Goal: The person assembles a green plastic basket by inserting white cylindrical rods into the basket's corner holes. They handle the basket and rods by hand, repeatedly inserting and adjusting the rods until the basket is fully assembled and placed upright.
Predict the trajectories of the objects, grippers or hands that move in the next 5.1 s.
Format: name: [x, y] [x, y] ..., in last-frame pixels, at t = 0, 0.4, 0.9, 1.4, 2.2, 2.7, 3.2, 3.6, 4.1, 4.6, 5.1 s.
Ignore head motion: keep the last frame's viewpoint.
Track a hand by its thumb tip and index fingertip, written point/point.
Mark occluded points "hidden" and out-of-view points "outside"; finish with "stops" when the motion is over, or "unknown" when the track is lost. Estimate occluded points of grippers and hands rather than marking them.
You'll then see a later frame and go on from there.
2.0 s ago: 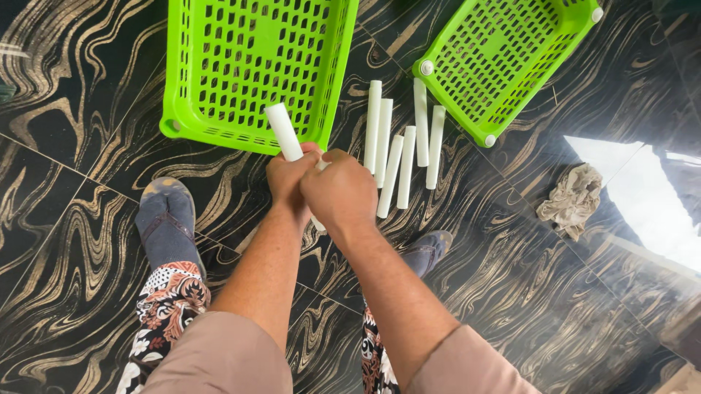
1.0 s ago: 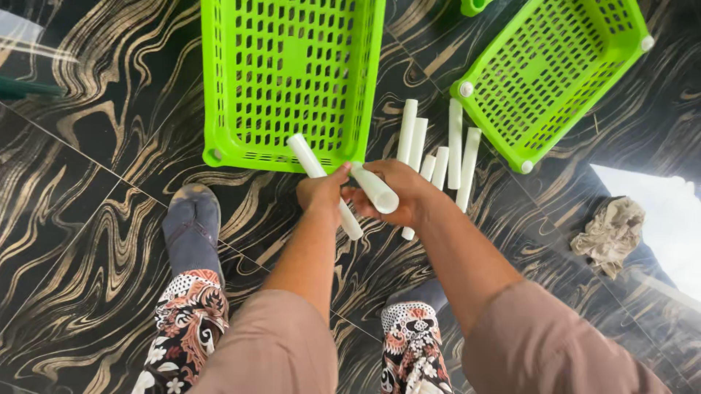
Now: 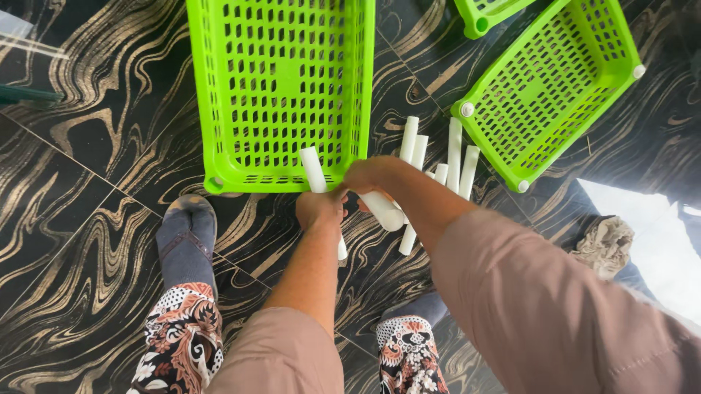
green plastic basket: [287, 79] [322, 126] [316, 132] [306, 150] [304, 143] [313, 138] [315, 147] [313, 139] [310, 135] [315, 138] [324, 134]
white plastic rod: [381, 208] [362, 289] [344, 291] stops
white plastic rod: [323, 202] [287, 212] [425, 107] [462, 90] [434, 70] [426, 68] hidden hidden hidden hidden [478, 71]
white plastic rod: [469, 173] [469, 173] [469, 173] [469, 173] [469, 173] [469, 173] [469, 173] [469, 173] [469, 173] [469, 173] [484, 182]
white plastic rod: [409, 140] [409, 140] [409, 140] [409, 140] [409, 140] [409, 140] [409, 140] [409, 140] [409, 140] [409, 140] [447, 145]
left hand: [351, 187]/[345, 198] [311, 189]/[293, 204] [407, 134]/[406, 100] [397, 121]/[394, 78] [405, 113]/[394, 72] [442, 73]/[432, 75] [412, 109]/[412, 87] [407, 107]/[412, 72] [409, 123]/[411, 74] [409, 130]/[413, 89] [450, 186]/[450, 148]
right hand: [341, 192]/[340, 203] [339, 239]/[342, 249] [437, 88]/[446, 63] [475, 93]/[501, 77] [433, 81]/[445, 55] [435, 70]/[448, 72] [427, 81]/[450, 83] [433, 98]/[432, 93] [424, 73]/[441, 69] [427, 78]/[441, 56] [476, 214]/[486, 208]

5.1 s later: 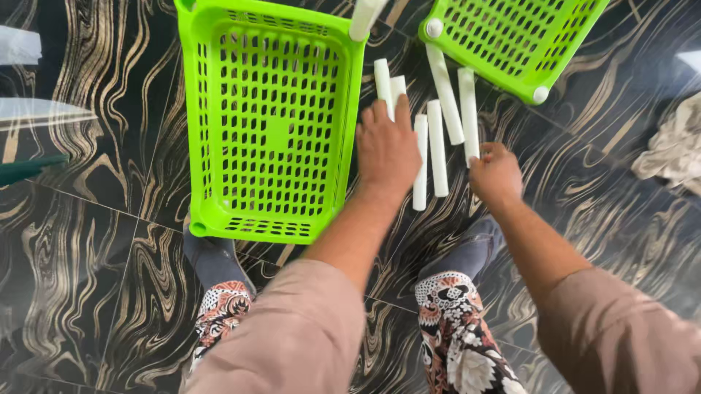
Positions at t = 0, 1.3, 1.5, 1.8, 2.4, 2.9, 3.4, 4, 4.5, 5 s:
green plastic basket: [276, 126] [276, 126] [276, 126] [276, 126] [276, 126] [278, 127] [262, 123] [252, 123] [269, 118] [264, 109]
white plastic rod: [469, 116] [195, 88] [53, 70] [89, 69] [137, 23] [127, 26] [113, 22] [94, 16] [80, 7] outside
white plastic rod: [384, 93] [89, 78] [17, 66] [67, 48] [45, 79] [165, 73] [171, 84] [167, 86] [195, 86] [199, 111]
left hand: [415, 136]/[401, 93] [109, 33]/[151, 64] outside outside [108, 88]/[86, 92] [183, 50]/[186, 51] [188, 59]/[192, 56] [180, 62]/[178, 49] [211, 70]/[195, 55] [221, 99]/[190, 64]
right hand: [472, 155]/[486, 144] [215, 93]/outside [108, 61]/outside [132, 71]/outside [150, 20]/outside [183, 18]/outside outside outside [139, 1]/outside outside

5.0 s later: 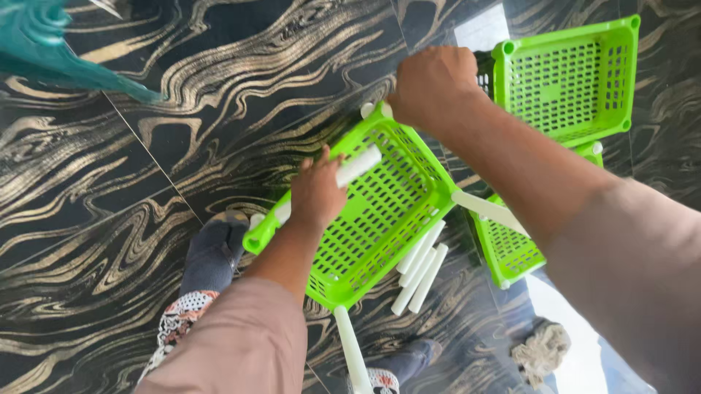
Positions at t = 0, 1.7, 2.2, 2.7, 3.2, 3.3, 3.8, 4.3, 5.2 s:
green plastic basket: [356, 208] [346, 215] [348, 239] [348, 239] [358, 220] [364, 212] [383, 199] [382, 195] [391, 212]
white plastic rod: [389, 108] [342, 130] [485, 62] stops
white plastic rod: [329, 184] [303, 200] [284, 325] [320, 302] [285, 310] [285, 310] [310, 289] [314, 296] [331, 294]
left hand: [341, 184]/[341, 147] [324, 204]/[310, 189] [257, 285]/[261, 259] [267, 308]/[267, 297] [267, 267]/[262, 265] [274, 262]/[273, 253] [295, 239]/[299, 239] [290, 242]/[295, 241] [312, 234]/[298, 235]
right hand: [399, 111]/[420, 95] [372, 119]/[386, 117] [297, 334]/[307, 307] [302, 291]/[313, 288] [282, 326]/[299, 292] [286, 327]/[304, 290] [323, 304]/[328, 266] [326, 306]/[321, 275] [300, 297]/[304, 290]

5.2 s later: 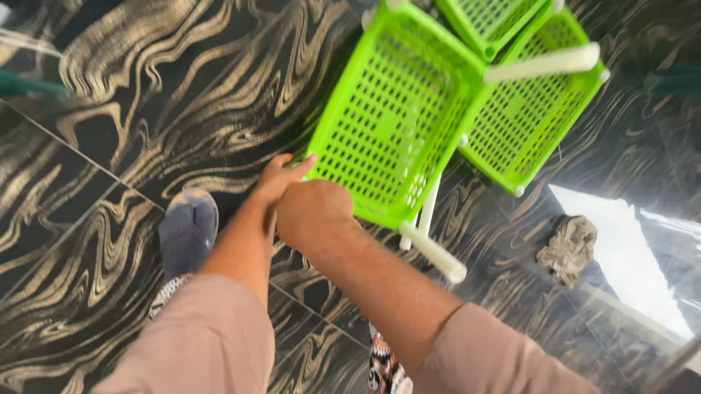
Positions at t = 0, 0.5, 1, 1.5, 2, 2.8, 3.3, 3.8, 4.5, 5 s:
green plastic basket: [392, 120] [380, 107] [385, 108] [373, 100] [375, 95] [411, 93] [388, 94] stops
green plastic basket: [491, 15] [491, 15] [491, 15] [491, 15] [491, 15] [491, 15] [491, 15] [491, 15] outside outside
white plastic rod: [433, 253] [433, 253] [433, 253] [433, 253] [433, 253] [488, 229] [459, 254] stops
white plastic rod: [304, 192] [301, 193] [311, 218] [307, 210] [308, 210] [307, 209] [286, 251] [288, 226] stops
left hand: [309, 164]/[297, 170] [305, 171]/[299, 175] [314, 174]/[310, 187] [307, 174]/[301, 185] [304, 165]/[317, 178] [372, 227]/[353, 226] [465, 272]/[425, 238] [642, 292]/[624, 194] outside outside
right hand: [295, 220]/[301, 214] [293, 234]/[299, 233] [296, 241]/[315, 221] [309, 221]/[314, 223] [287, 237]/[347, 188] [530, 266]/[532, 257] [610, 308]/[599, 296] [579, 66]/[607, 30] outside/[604, 10] outside

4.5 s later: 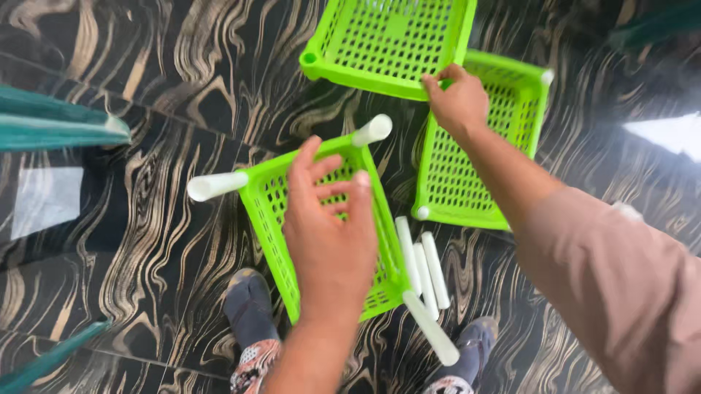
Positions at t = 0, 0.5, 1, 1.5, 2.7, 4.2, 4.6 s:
green plastic basket: [394, 27] outside [515, 221] [563, 374] [335, 248] [262, 241] [277, 246]
left hand: [369, 175]/[321, 137] [459, 41]/[386, 47] outside/[366, 361] outside [206, 217]/[197, 200] [182, 131]/[182, 120] [198, 138]/[199, 130]
right hand: [428, 81]/[442, 85] outside outside/[602, 366] outside/[426, 342] [247, 337]/[272, 284] [223, 278]/[249, 248] [220, 281]/[244, 251]

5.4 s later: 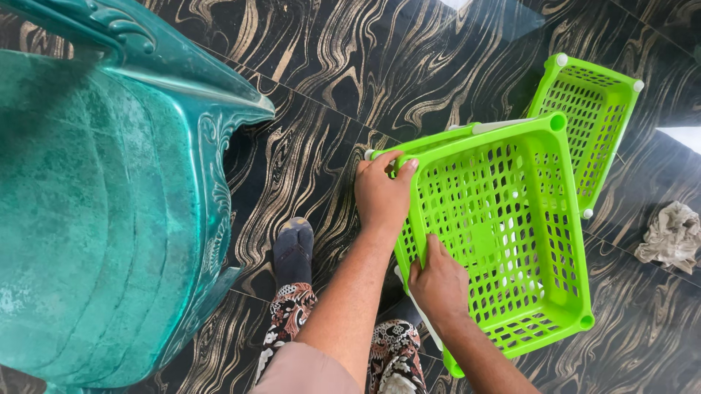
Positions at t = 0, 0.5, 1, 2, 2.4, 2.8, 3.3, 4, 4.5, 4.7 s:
green plastic basket: [449, 208] [449, 208] [449, 208] [414, 243] [410, 222] [398, 239] [373, 201] [382, 175] stops
green plastic basket: [491, 241] [493, 241] [487, 232] [467, 245] [480, 242] [472, 247] [470, 252] [519, 235] [512, 238] [494, 231]
left hand: [414, 165]/[400, 158] [419, 167]/[403, 158] [375, 150]/[395, 158] [568, 121]/[562, 103] [553, 116]/[530, 128] [550, 116]/[530, 120] [518, 104]/[492, 107] [573, 283]/[568, 277] [564, 294]/[568, 279] [561, 297]/[561, 280]
right hand: [417, 261]/[431, 240] [414, 231]/[439, 201] [384, 129]/[396, 136] [530, 132]/[534, 130] [561, 121]/[545, 133] [552, 125]/[540, 138] [560, 301]/[534, 298] [573, 291]/[561, 273] [566, 291]/[553, 276] [558, 289]/[547, 275]

